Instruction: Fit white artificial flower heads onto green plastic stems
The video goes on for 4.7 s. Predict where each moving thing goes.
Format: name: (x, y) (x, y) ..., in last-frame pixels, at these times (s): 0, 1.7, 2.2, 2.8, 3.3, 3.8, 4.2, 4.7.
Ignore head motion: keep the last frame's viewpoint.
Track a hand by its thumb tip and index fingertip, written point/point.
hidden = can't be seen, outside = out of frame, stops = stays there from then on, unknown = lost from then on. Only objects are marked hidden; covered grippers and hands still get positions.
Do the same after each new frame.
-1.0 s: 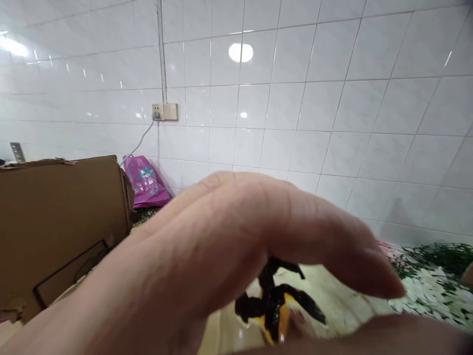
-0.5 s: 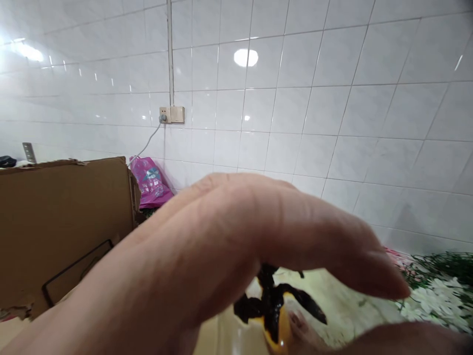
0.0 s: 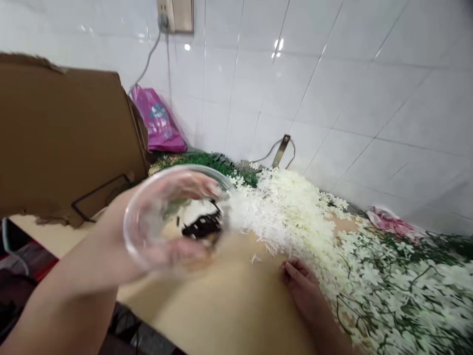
clear plastic cup with tea leaves: (183, 219) outside outside outside outside outside outside hidden
left hand: (220, 249)/(212, 198) outside unknown
right hand: (286, 265)/(288, 267) (288, 272)/(293, 266) (276, 269)/(281, 271) (259, 259)/(256, 255) (267, 256)/(265, 256) (267, 257)/(265, 253) (269, 259)/(266, 260) (278, 271)/(274, 273)

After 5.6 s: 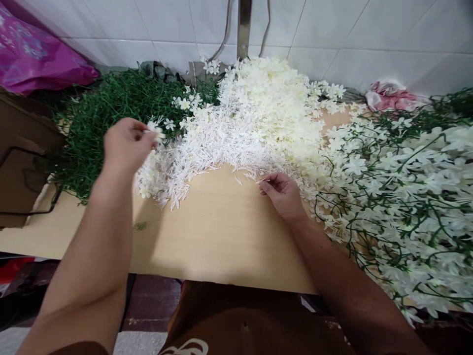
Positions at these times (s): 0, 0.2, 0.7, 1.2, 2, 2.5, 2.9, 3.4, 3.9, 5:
white artificial flower head: (155, 132) (240, 174) (253, 180) (252, 180) (251, 180) (253, 178) (254, 176) (253, 178) (254, 178) (252, 185)
left hand: (157, 136)/(155, 137) (238, 173)/(234, 171) (253, 187)/(252, 178) (252, 187)/(251, 178) (254, 184)/(253, 176) (251, 180)/(246, 182) (255, 182)/(249, 183) (255, 180)/(247, 181) (259, 182)/(249, 182) (250, 184)/(250, 185)

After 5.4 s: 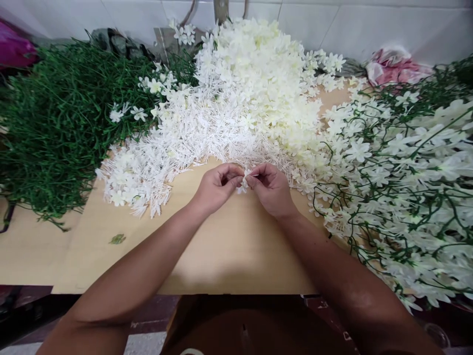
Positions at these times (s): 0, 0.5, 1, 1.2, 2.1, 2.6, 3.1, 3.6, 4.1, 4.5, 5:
white artificial flower head: (245, 180) (245, 183) (253, 181) (249, 184) (243, 189) (258, 185) (249, 188) (249, 186) (246, 188) (242, 193) (240, 199)
green plastic stem: hidden hidden hidden hidden (238, 168) (250, 210) (244, 200) (227, 219) (223, 221) (220, 223) (217, 225)
left hand: (247, 179)/(242, 177) (240, 191)/(242, 184) (213, 118)/(219, 116) (150, 109)/(151, 108) (229, 160)/(227, 172) (254, 188)/(256, 193) (239, 177)/(239, 182) (240, 187)/(244, 197) (238, 189)/(237, 201) (239, 188)/(233, 203) (243, 195)/(236, 210)
right hand: (245, 178)/(252, 178) (247, 181)/(251, 179) (252, 183)/(256, 181) (248, 186)/(251, 186) (243, 191)/(250, 188) (258, 186)/(263, 184) (249, 189)/(254, 187) (249, 186)/(251, 186) (246, 189)/(252, 190) (237, 201)/(250, 195) (235, 208)/(248, 202)

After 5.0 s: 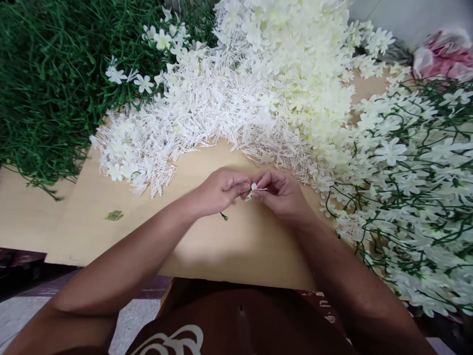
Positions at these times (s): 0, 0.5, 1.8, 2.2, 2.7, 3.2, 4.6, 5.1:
white artificial flower head: (252, 189) (250, 189) (253, 187) (257, 178) (249, 187) (252, 184) (251, 173) (254, 177)
green plastic stem: (223, 214) (219, 213) (224, 216) (244, 175) (226, 192) (219, 192) (227, 197) (228, 198)
white artificial flower head: hidden hidden hidden hidden hidden (261, 166) (266, 143) (270, 149)
left hand: (255, 185)/(244, 200) (255, 187)/(242, 200) (253, 185)/(238, 198) (250, 178)/(249, 179) (225, 185)/(226, 194) (220, 167)/(226, 162) (271, 144)/(257, 145) (276, 150)/(262, 149)
right hand: (247, 199)/(260, 193) (243, 198)/(259, 190) (247, 193)/(260, 190) (254, 178)/(265, 180) (253, 167)/(255, 170) (262, 141)/(262, 142) (272, 151)/(270, 154) (270, 152)/(271, 153)

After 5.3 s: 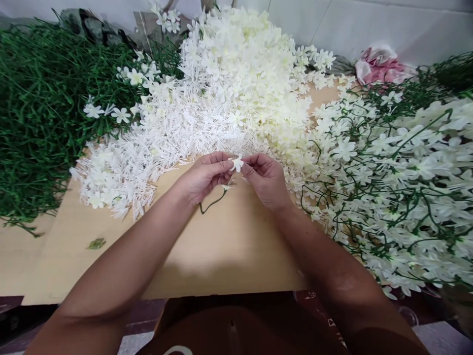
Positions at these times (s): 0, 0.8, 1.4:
left hand: (241, 166)/(232, 165) (247, 167)/(235, 164) (198, 184)/(190, 183)
right hand: (236, 165)/(240, 164) (240, 164)/(245, 167) (233, 174)/(240, 176)

